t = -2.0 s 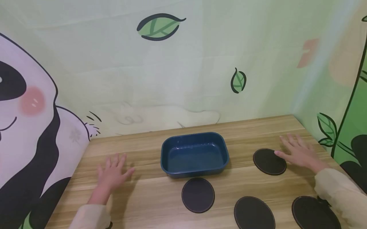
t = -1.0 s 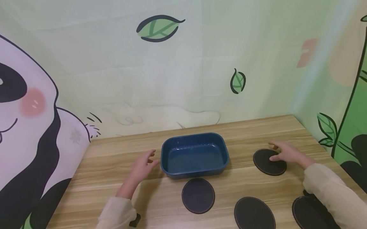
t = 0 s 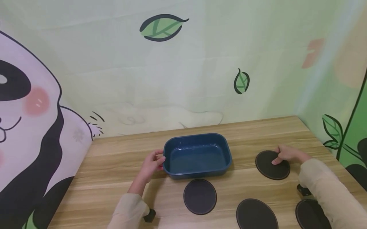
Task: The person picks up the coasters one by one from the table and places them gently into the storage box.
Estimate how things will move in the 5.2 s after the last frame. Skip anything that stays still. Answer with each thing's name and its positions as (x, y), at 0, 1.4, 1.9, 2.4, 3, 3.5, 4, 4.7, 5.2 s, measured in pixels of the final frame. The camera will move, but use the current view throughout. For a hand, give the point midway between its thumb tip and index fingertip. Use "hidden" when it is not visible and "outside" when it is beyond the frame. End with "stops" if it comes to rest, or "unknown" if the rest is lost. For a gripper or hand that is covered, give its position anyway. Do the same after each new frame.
round black coaster: (272, 165) (253, 147) (231, 146) (211, 148) (199, 152) (197, 158) stops
right hand: (266, 155) (251, 134) (232, 134) (214, 136) (203, 142) (201, 146) (201, 147) (198, 160) (200, 175)

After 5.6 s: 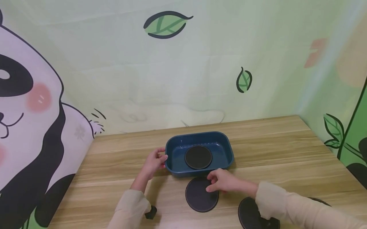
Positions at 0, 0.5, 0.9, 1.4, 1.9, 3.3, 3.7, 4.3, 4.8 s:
round black coaster: (202, 194) (202, 194) (202, 197) (201, 200) (198, 199) (195, 157) (197, 153) (198, 153) (198, 156)
right hand: (203, 179) (205, 182) (207, 184) (205, 184) (203, 179) (202, 146) (204, 143) (205, 144) (204, 146)

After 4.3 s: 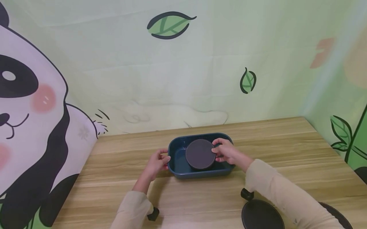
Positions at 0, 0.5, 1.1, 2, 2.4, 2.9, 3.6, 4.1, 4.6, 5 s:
right hand: (208, 145) (207, 148) (209, 148) (212, 149) (215, 154) (223, 159) (233, 172) (239, 183) (242, 194) (245, 199)

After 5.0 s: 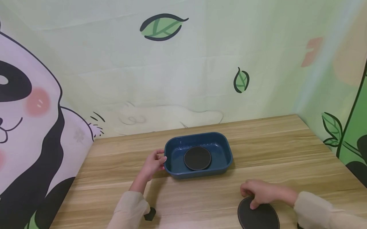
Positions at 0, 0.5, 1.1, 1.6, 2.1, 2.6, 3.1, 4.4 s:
round black coaster: (259, 215) (260, 215) (261, 217) (260, 218) (251, 205) (241, 192) (227, 179) (201, 154)
right hand: (241, 196) (243, 196) (245, 194) (246, 192) (238, 181) (231, 168) (222, 157) (204, 140)

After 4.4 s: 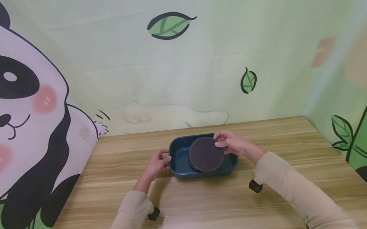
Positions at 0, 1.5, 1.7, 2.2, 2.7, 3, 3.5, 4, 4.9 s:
right hand: (210, 140) (208, 147) (209, 147) (213, 146) (223, 147) (232, 151) (245, 159) (260, 170) (282, 185)

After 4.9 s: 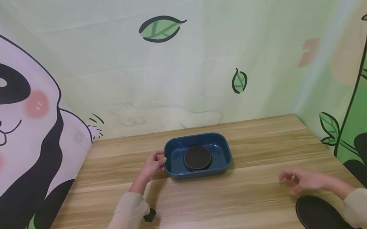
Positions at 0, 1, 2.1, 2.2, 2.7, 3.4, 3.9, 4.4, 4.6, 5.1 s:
round black coaster: (321, 214) (322, 215) (322, 214) (319, 212) (304, 204) (282, 190) (259, 180) (238, 170) (230, 167) (215, 161)
right hand: (274, 181) (293, 195) (296, 188) (294, 187) (283, 178) (266, 166) (251, 159) (236, 152) (231, 150) (219, 145)

